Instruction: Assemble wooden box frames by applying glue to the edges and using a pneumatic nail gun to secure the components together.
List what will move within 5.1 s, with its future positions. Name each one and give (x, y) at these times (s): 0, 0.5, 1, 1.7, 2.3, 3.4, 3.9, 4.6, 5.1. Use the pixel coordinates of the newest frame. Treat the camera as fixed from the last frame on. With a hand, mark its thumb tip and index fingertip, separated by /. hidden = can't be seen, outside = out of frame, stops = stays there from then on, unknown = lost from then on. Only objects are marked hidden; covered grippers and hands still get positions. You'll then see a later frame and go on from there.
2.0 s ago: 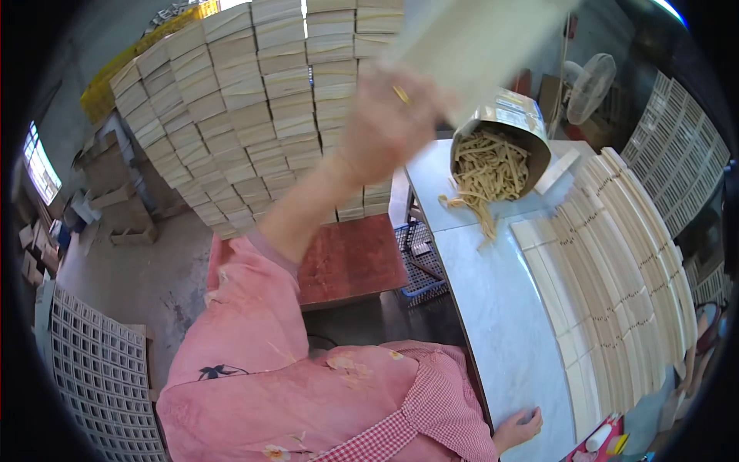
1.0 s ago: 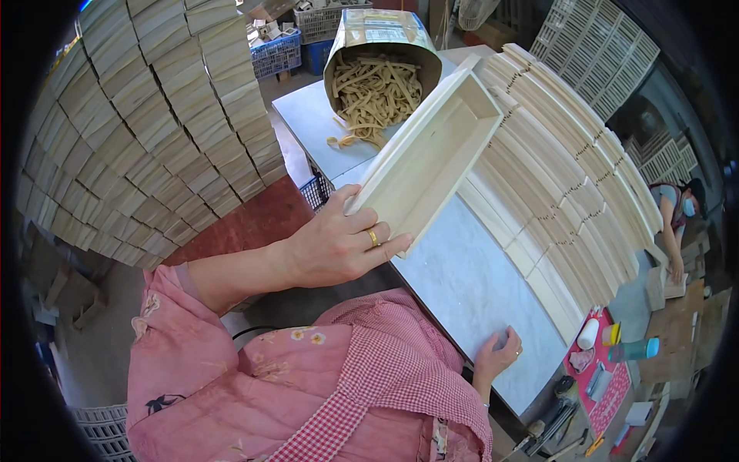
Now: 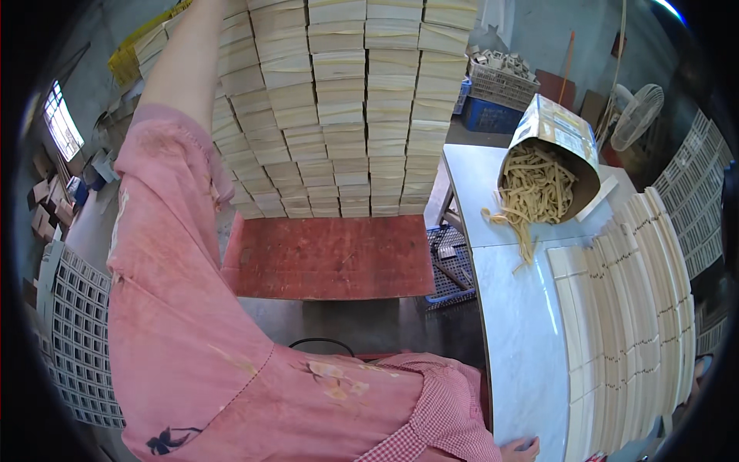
grooved wooden strip (foldable box frame): (577, 352) (577, 352) (577, 352) (577, 352) (598, 358) (602, 390) (572, 387) (566, 376) (566, 369)
right hand: (528, 439)/(535, 438) (520, 437)/(534, 432) (534, 448)/(553, 444) (559, 458)/(573, 444) outside/(565, 452) (553, 456)/(567, 447) (529, 407)/(533, 404) (525, 397)/(531, 399) (521, 375)/(531, 362)

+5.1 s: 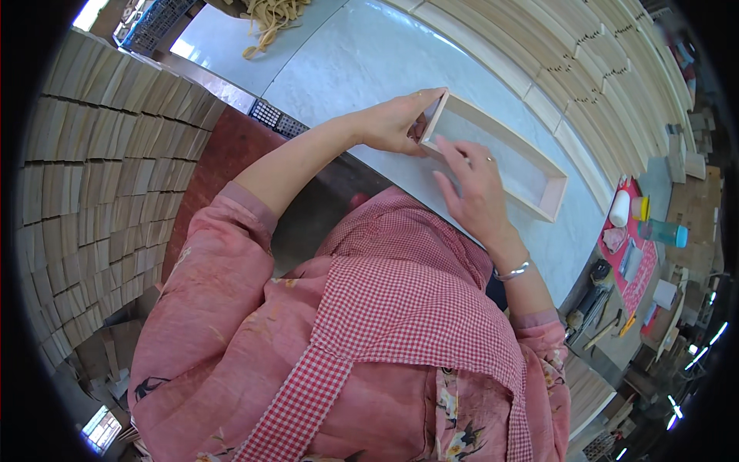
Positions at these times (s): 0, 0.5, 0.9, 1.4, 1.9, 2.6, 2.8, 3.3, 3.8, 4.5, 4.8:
grooved wooden strip (foldable box frame): (494, 156) (496, 158) (479, 153) (452, 151) (500, 167) (478, 168) (491, 168) (498, 161) (490, 154) (496, 163) (507, 165)
tan rubber band: hidden hidden hidden hidden hidden (260, 46) (294, 19) (493, 85) (483, 68) (447, 102) (465, 98)
left hand: (418, 151)/(444, 90) (423, 154)/(456, 97) (407, 147)/(441, 92) (403, 151)/(428, 93) (430, 156)/(458, 97) (432, 172)/(457, 148) (438, 163)/(464, 125) (423, 156)/(448, 83) (421, 159)/(438, 78) (424, 157)/(449, 96) (429, 152)/(452, 96)
right hand: (450, 169)/(447, 148) (443, 166)/(428, 145) (425, 161)/(414, 146) (611, 211)/(617, 210) (631, 201)/(637, 206) (272, 45)/(270, 43) (305, 4)/(305, 4) (478, 85)/(483, 88) (488, 68)/(487, 67) (459, 103)/(458, 106) (431, 149)/(430, 146)

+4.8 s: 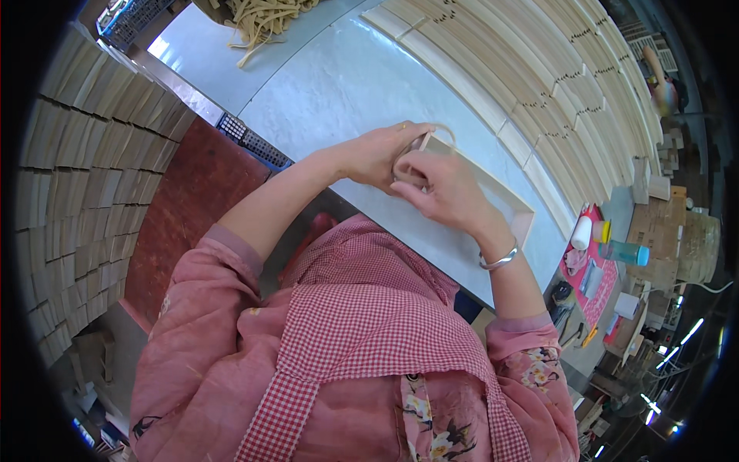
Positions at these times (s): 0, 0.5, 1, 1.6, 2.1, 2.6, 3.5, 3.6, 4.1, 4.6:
grooved wooden strip (foldable box frame): (476, 194) (466, 191) (458, 190) (462, 195) (461, 199) (466, 201) (465, 202) (466, 202) (460, 204) (460, 204)
tan rubber band: (445, 134) (453, 220) hidden hidden hidden hidden hidden hidden hidden hidden
left hand: (404, 184)/(431, 129) (396, 187)/(426, 129) (384, 184)/(417, 128) (395, 165)/(398, 161) (388, 171)/(391, 174) (393, 182)/(400, 162) (391, 186)/(400, 161) (393, 183)/(401, 159) (370, 155)/(376, 155) (350, 162)/(350, 151)
right hand: (408, 184)/(407, 181) (490, 258)/(489, 252) (511, 238)/(515, 216) (526, 241)/(523, 226) (524, 242)/(522, 228) (523, 257)/(525, 242) (517, 255)/(508, 242) (519, 251)/(509, 239) (527, 256)/(524, 250) (582, 228)/(584, 240)

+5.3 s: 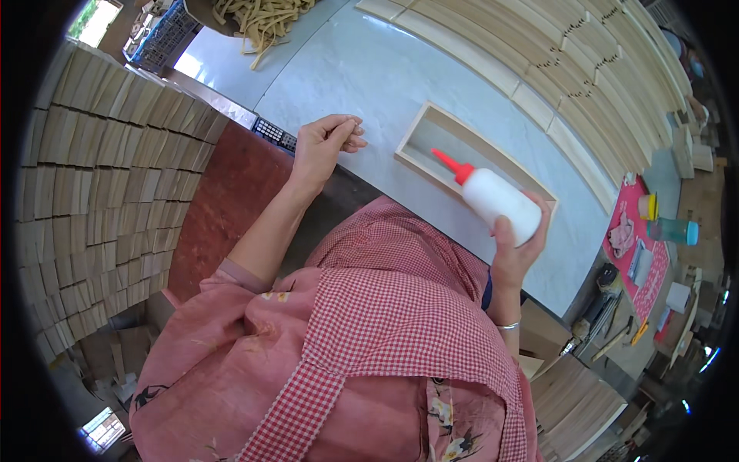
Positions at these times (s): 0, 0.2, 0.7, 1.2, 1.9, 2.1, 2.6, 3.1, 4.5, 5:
white glue bottle with red nozzle: (497, 202) (469, 191) (468, 173) (484, 140) (536, 188) (552, 206) (582, 243) (588, 268) (485, 212) (540, 266)
left hand: (354, 127)/(359, 123) (351, 131)/(355, 131) (349, 123)/(353, 130) (336, 114)/(345, 130) (345, 124)/(346, 118) (343, 127)/(344, 115) (339, 123)/(342, 110) stops
right hand: (509, 216)/(534, 196) (468, 206)/(501, 176) (465, 189)/(499, 162) (474, 152)/(511, 137) (528, 193)/(560, 189) (545, 211)/(573, 209) (572, 245)/(594, 248) (577, 268)/(596, 270) (477, 221)/(514, 204) (526, 272)/(557, 262)

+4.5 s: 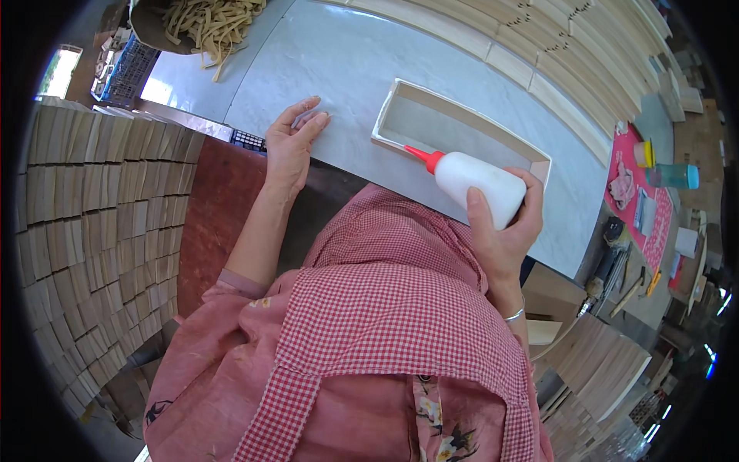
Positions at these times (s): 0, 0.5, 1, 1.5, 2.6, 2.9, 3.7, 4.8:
grooved wooden strip (foldable box frame): (462, 139) (462, 139) (462, 139) (462, 139) (445, 100) (298, 15) (188, 3) (471, 147)
tan rubber band: hidden hidden hidden hidden hidden (291, 32) (202, 21) (401, 136)
white glue bottle with red nozzle: (476, 185) (535, 232) (569, 262) (603, 251) (626, 154) stops
pink rag: (621, 187) (621, 187) (621, 187) (621, 187) (594, 210) (432, 157) (295, 80) (629, 205)
left hand: (319, 119)/(314, 101) (316, 115)/(314, 98) (312, 112)/(311, 97) (310, 114)/(306, 100) (356, 125)/(357, 58) (259, 74)/(268, 33) (180, 143)/(185, 92) (277, 96)/(267, 72)
right hand: (470, 194)/(507, 170) (530, 240)/(560, 225) (565, 268)/(588, 261) (598, 261)/(605, 262) (604, 206)/(606, 199) (393, 184)/(383, 165) (278, 102)/(268, 100) (568, 334)/(564, 341)

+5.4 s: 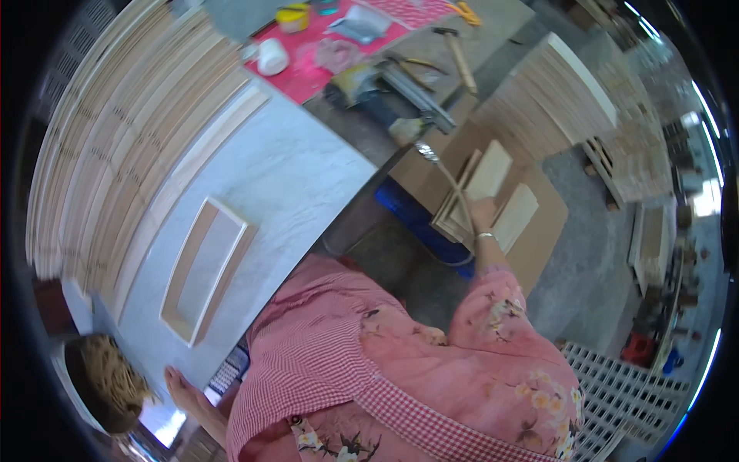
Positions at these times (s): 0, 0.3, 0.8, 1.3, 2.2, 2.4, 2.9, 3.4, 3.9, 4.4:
flat wooden panel: (488, 173) (532, 119) (199, 282) (194, 286) (205, 273) (211, 266) stops
pneumatic nail gun: (379, 97) (379, 97) (379, 97) (379, 97) (379, 97) (379, 97) (379, 97) (383, 88) (314, 173) (281, 201)
left hand: (173, 377)/(170, 377) (180, 375)/(171, 368) (208, 343)/(194, 337) (205, 339)/(195, 337) (205, 345)/(197, 342) unknown
right hand: (466, 196)/(488, 202) (494, 146)/(517, 134) (246, 250)/(188, 242) (238, 245)/(186, 245) (269, 212)/(262, 208) (272, 212)/(268, 211) (281, 206)/(269, 198) (383, 105)/(392, 80) (322, 189)/(324, 165) (294, 226)/(288, 203)

